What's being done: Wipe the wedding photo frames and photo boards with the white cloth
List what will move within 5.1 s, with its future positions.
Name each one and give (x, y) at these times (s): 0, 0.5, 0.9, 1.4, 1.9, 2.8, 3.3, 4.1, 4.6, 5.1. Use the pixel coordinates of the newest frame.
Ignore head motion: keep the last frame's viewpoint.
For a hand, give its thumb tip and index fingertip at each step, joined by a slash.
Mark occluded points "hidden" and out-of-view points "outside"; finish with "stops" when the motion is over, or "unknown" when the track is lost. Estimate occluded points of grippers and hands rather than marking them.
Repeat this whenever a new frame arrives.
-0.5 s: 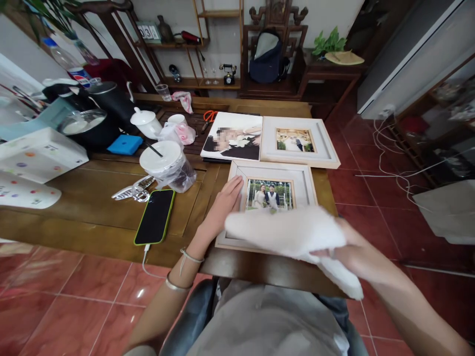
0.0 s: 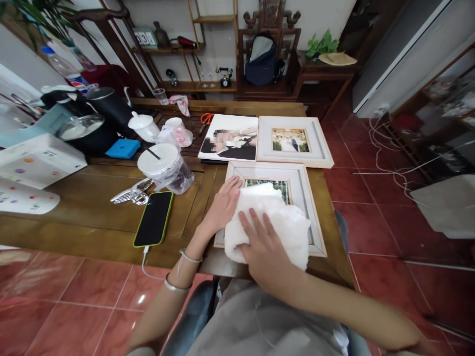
white fluffy cloth: (267, 225) (311, 231) (353, 155) (261, 164) (306, 176) (294, 191) (294, 193) (294, 197) (306, 209) (288, 173)
right hand: (245, 250)/(243, 251) (304, 264)/(288, 263) (349, 174)/(343, 183) (265, 186)/(252, 187) (323, 198)/(314, 203) (297, 220)/(284, 217) unknown

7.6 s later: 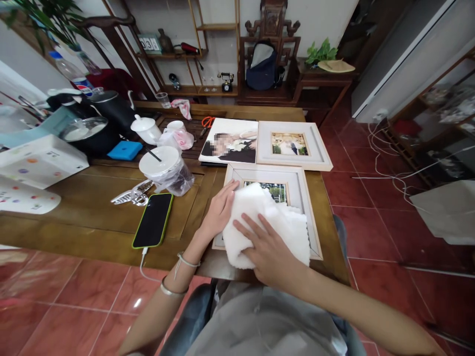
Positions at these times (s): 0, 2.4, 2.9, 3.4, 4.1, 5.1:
white fluffy cloth: (266, 227) hidden (291, 173) (297, 197) (330, 203) (290, 231)
framed green garden wedding photo: (269, 200) (260, 207) (266, 206) (263, 206) (264, 206) (265, 200)

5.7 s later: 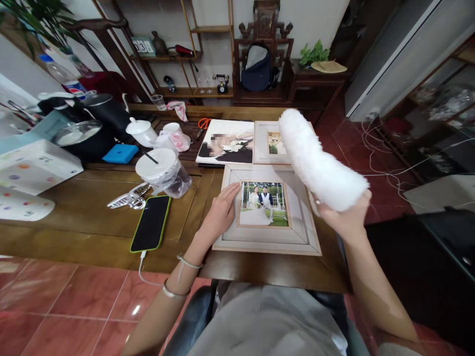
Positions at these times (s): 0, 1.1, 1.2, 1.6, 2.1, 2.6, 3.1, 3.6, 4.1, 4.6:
white fluffy cloth: (319, 163) hidden hidden (285, 176) (288, 220) (293, 158) (265, 194) (283, 209) (298, 172) (298, 231)
left hand: (231, 202)/(243, 186) (232, 202)/(244, 187) (232, 202)/(243, 186) (232, 200)/(244, 186) (231, 202)/(243, 186) (232, 200)/(243, 185) (235, 197)/(235, 178) (238, 199)/(243, 186) stops

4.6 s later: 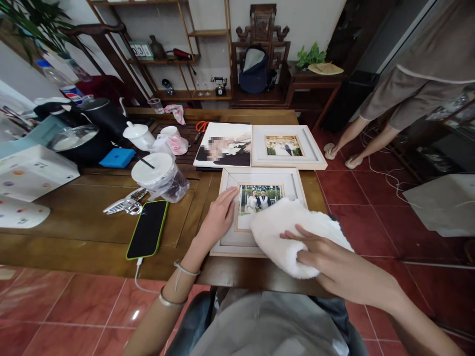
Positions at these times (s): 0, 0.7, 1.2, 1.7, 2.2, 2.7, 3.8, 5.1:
white fluffy cloth: (297, 235) (257, 185) (275, 232) (331, 190) (254, 175) (293, 198) (305, 194) (253, 190)
left hand: (234, 203)/(241, 191) (228, 199)/(227, 180) (235, 202)/(237, 186) (237, 205)/(241, 190) (236, 203)/(243, 194) (236, 203)/(242, 193) (235, 203)/(242, 193) (220, 195)/(221, 182)
right hand: (326, 259)/(304, 265) (254, 208)/(241, 206) (282, 266)/(265, 271) (337, 186)/(335, 185) (266, 190)/(251, 195) (321, 216)/(313, 228) (312, 217)/(294, 217) (249, 213)/(237, 215)

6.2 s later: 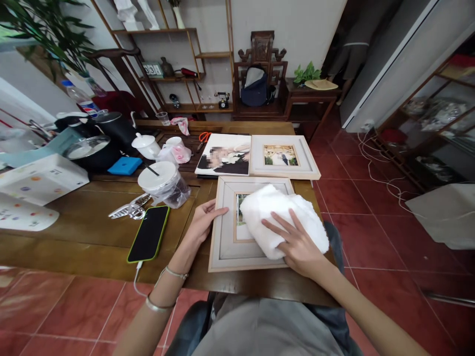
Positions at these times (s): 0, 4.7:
white fluffy cloth: (284, 220) (321, 263)
framed green garden wedding photo: (258, 220) (280, 156)
framed golden-toned wedding photo: (281, 155) (249, 225)
left hand: (230, 207)/(224, 198) (214, 258)/(212, 252)
right hand: (291, 250)/(278, 253) (304, 161)/(301, 162)

